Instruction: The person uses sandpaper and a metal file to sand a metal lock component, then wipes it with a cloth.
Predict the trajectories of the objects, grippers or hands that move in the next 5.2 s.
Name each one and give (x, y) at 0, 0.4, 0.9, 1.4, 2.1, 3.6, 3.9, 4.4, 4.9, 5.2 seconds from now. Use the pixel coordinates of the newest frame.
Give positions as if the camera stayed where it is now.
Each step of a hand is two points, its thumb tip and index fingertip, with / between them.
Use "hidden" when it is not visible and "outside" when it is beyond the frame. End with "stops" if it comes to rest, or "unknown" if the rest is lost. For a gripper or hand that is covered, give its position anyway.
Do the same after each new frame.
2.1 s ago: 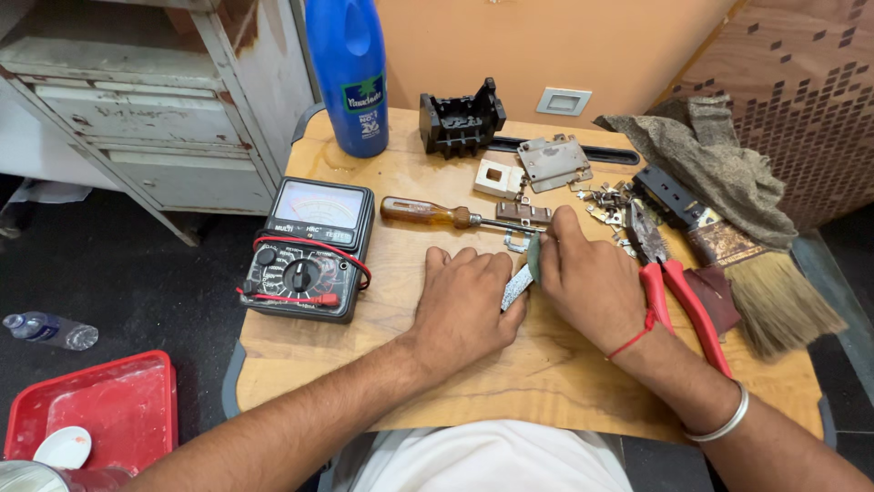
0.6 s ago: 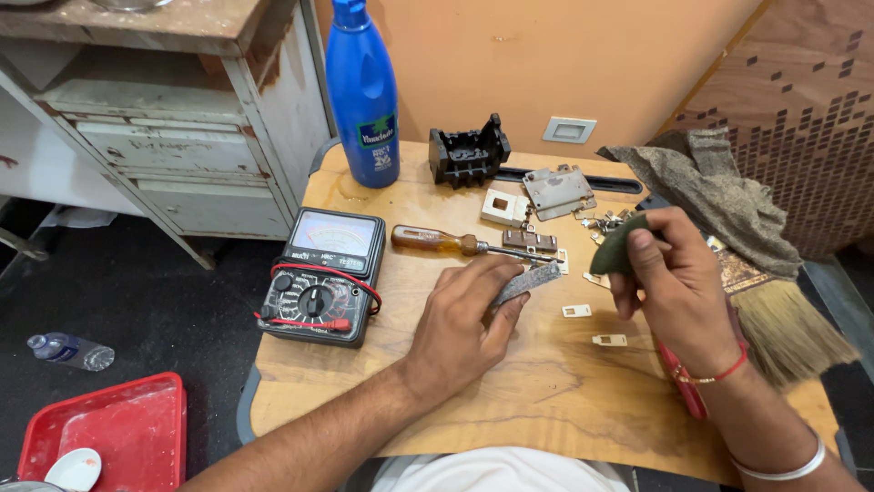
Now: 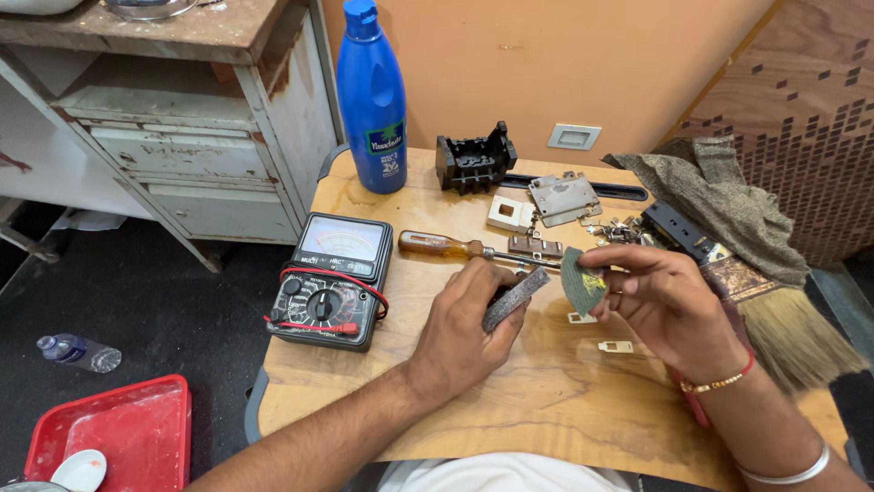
grey metal block: (516, 298) (519, 301) (527, 310) (522, 317) (516, 317) (522, 317) stops
green abrasive disc fragment: (583, 282) (568, 306) (549, 298) (547, 303) (537, 319) (551, 297) (547, 307) (548, 318) (560, 291) (557, 291)
left hand: (520, 308)/(510, 284) (526, 313)/(527, 266) (541, 327)/(526, 296) (526, 332)/(508, 325) (522, 332)/(505, 325) (534, 331)/(520, 314) (529, 329)/(518, 318) stops
right hand: (615, 284)/(591, 262) (572, 279)/(561, 273) (559, 273)/(554, 265) (556, 283)/(551, 272) (550, 295)/(545, 285) (559, 279)/(552, 271) (557, 289)/(550, 281) (560, 283)/(552, 279) (565, 277)/(554, 271) (559, 279)/(547, 272)

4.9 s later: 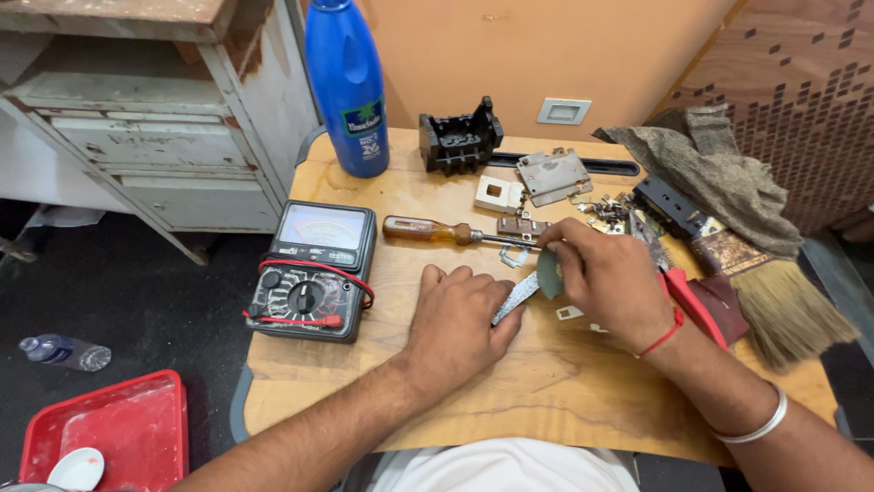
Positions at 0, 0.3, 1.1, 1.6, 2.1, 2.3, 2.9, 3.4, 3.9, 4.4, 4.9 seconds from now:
grey metal block: (516, 297) (512, 298) (508, 298) (505, 299) (514, 297) (517, 291) (523, 278) (515, 286) (504, 285) (506, 283) (516, 286)
green abrasive disc fragment: (549, 272) (545, 272) (538, 289) (533, 295) (553, 275) (561, 245) (584, 257) (553, 277) (529, 283) (534, 287) (551, 267)
left hand: (517, 315)/(505, 303) (517, 314)/(503, 305) (518, 313)/(504, 302) (518, 314)/(500, 302) (518, 313)/(505, 303) (523, 312)/(508, 288) (524, 299)/(507, 274) (522, 297)/(526, 259) (515, 295)/(519, 256) (511, 296)/(520, 259) (518, 298)/(527, 262)
right hand: (553, 258)/(542, 252) (548, 260)/(535, 253) (549, 265)/(533, 258) (552, 265)/(527, 251) (556, 253)/(543, 247) (578, 246)/(575, 245) (589, 240)/(569, 224) (561, 261)/(556, 249) (546, 252)/(543, 244) (556, 249)/(540, 243) (562, 240)/(544, 234)

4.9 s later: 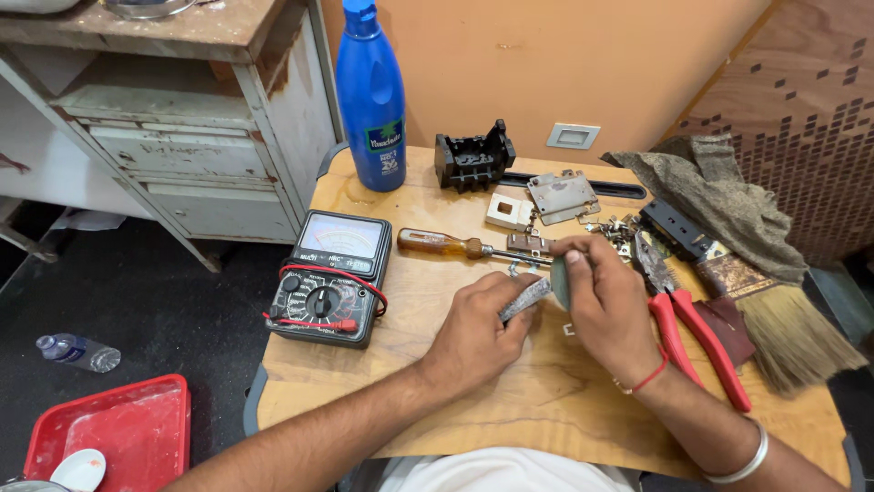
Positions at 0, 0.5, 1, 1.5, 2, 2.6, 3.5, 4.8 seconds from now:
grey metal block: (526, 298) (519, 290) (513, 300) (508, 290) (517, 303) (515, 301) (508, 295) (517, 294)
green abrasive disc fragment: (560, 282) (559, 280) (535, 296) (528, 300) (537, 273) (539, 276) (529, 305) (543, 283)
left hand: (528, 310)/(538, 276) (527, 299)/(526, 266) (520, 307)/(526, 272) (513, 302)/(521, 263) (531, 310)/(534, 274) (520, 309)/(525, 276) (512, 304)/(524, 266) (519, 305)/(526, 267)
right hand: (571, 256)/(555, 250) (571, 266)/(562, 246) (549, 269)/(544, 253) (549, 270)/(545, 257) (552, 259)/(550, 253) (552, 262)/(549, 252) (556, 270)/(551, 260) (557, 271)/(553, 260)

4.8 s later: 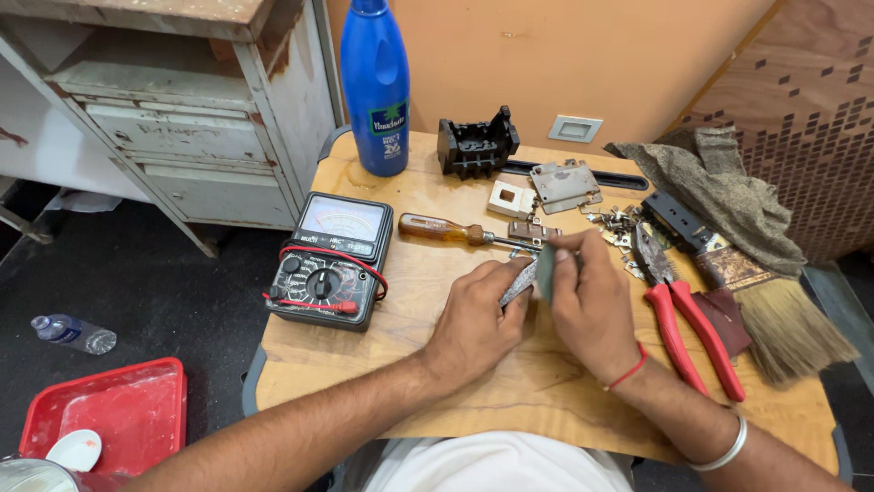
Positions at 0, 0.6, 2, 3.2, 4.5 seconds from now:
grey metal block: (519, 283) (516, 283) (536, 292) (599, 288) (551, 287)
green abrasive disc fragment: (545, 272) (542, 275) (620, 283) stops
grey-brown cloth rag: (718, 195) (718, 195) (718, 195) (622, 232) (839, 186)
left hand: (520, 295)/(528, 256) (522, 295)/(527, 261) (550, 297)/(538, 275) (619, 303)/(621, 279) (564, 305)/(569, 276)
right hand: (559, 261)/(555, 251) (555, 260)/(550, 250) (673, 237)/(681, 219) (643, 179)/(669, 183) (819, 112)/(819, 100)

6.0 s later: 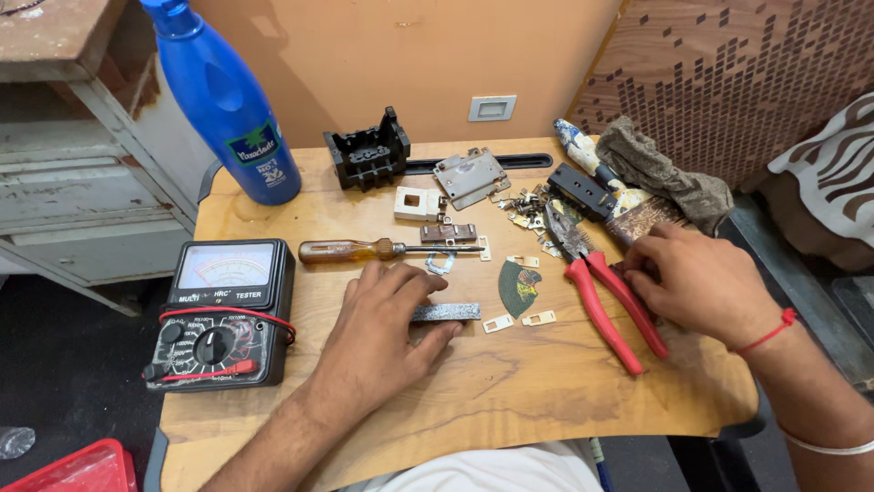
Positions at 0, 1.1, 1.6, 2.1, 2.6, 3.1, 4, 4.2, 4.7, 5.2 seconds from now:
grey metal block: (447, 313) hidden hidden hidden hidden hidden hidden hidden hidden (406, 339)
maroon sandpaper piece: (636, 282) (504, 310) (506, 301) (507, 310) (510, 304) (504, 286) (501, 325) (504, 328) (484, 312) (481, 296)
left hand: (452, 334)/(436, 292) (485, 297)/(484, 302) (488, 301)/(491, 305) (488, 311)/(479, 302) (492, 329)/(487, 323) (490, 316)/(496, 306) (476, 321)/(496, 313) (474, 318)/(485, 317) (466, 321)/(470, 311) (446, 289)/(466, 296)
right hand: (637, 275)/(639, 268) (523, 298)/(516, 290) (525, 286)/(532, 304) (513, 311)/(508, 292) (520, 308)/(509, 289) (531, 286)/(524, 265) (534, 311)/(526, 322) (527, 340)/(517, 306) (508, 316)/(504, 305) (513, 297)/(502, 289)

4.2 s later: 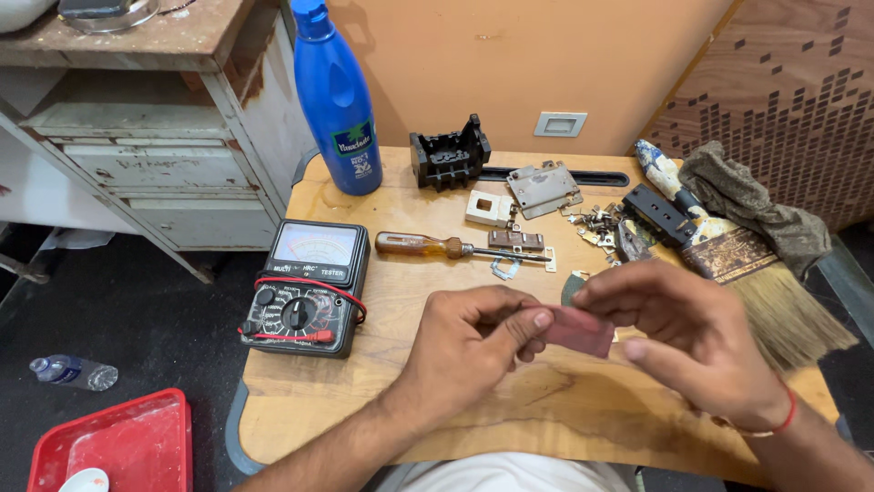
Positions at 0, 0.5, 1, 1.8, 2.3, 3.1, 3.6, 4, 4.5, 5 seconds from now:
grey metal block: hidden hidden (512, 313) (512, 313) (512, 313) (530, 269) (532, 282) (537, 294) (540, 288) (541, 287)
maroon sandpaper piece: (576, 329) (553, 313) (549, 299) (545, 320) (579, 390) (574, 250) (546, 279) (573, 247) (572, 262) (567, 266)
left hand: (546, 316)/(554, 318) (537, 318)/(540, 310) (518, 286)/(535, 297) (525, 293)/(535, 311) (536, 388)/(542, 365) (535, 288)/(530, 261) (546, 283)/(539, 251) (543, 295)/(539, 256) (540, 300)/(533, 258) (536, 302)/(530, 260)
right hand: (600, 343)/(594, 308) (576, 321)/(572, 310) (580, 304)/(569, 295) (571, 309)/(561, 316) (578, 374)/(551, 377) (582, 256)/(593, 219) (560, 241)/(572, 218) (571, 233)/(575, 225) (563, 253)/(571, 241) (559, 258)/(565, 246)

